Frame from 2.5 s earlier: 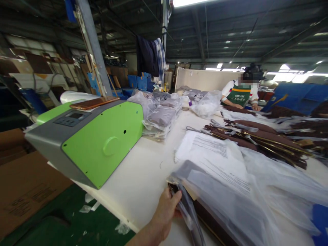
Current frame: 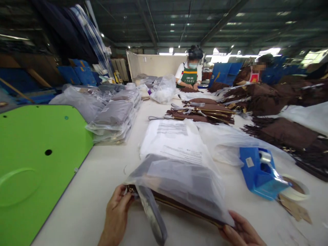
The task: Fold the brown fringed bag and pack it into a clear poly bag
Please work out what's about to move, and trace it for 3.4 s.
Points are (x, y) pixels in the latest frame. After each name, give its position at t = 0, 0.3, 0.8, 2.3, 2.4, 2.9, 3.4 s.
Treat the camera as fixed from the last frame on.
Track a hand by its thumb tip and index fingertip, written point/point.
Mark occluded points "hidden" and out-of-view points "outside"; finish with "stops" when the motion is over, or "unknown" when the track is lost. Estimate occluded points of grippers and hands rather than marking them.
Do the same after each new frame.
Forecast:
brown fringed bag: (178, 187) (171, 191) (166, 189) stops
clear poly bag: (181, 180) (174, 185) (169, 183) stops
left hand: (132, 190)/(131, 185) (129, 198)/(127, 190) (130, 197)/(126, 190) (131, 199)/(124, 194) stops

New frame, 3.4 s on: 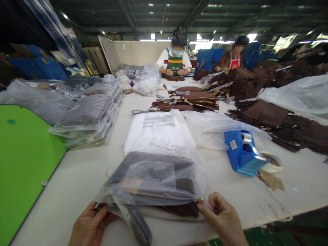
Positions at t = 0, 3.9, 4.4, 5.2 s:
brown fringed bag: (153, 184) hidden hidden (157, 154)
clear poly bag: (155, 178) hidden hidden (161, 172)

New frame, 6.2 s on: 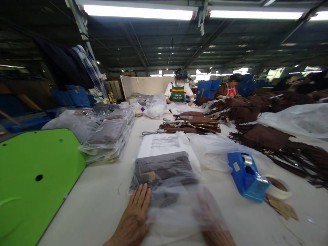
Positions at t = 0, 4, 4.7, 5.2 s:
brown fringed bag: (163, 173) (167, 178) stops
clear poly bag: (168, 191) (166, 196) (165, 202) (166, 200)
left hand: (149, 211)/(151, 191) (201, 185)/(201, 173) (131, 204)/(145, 194) (126, 221)/(139, 213)

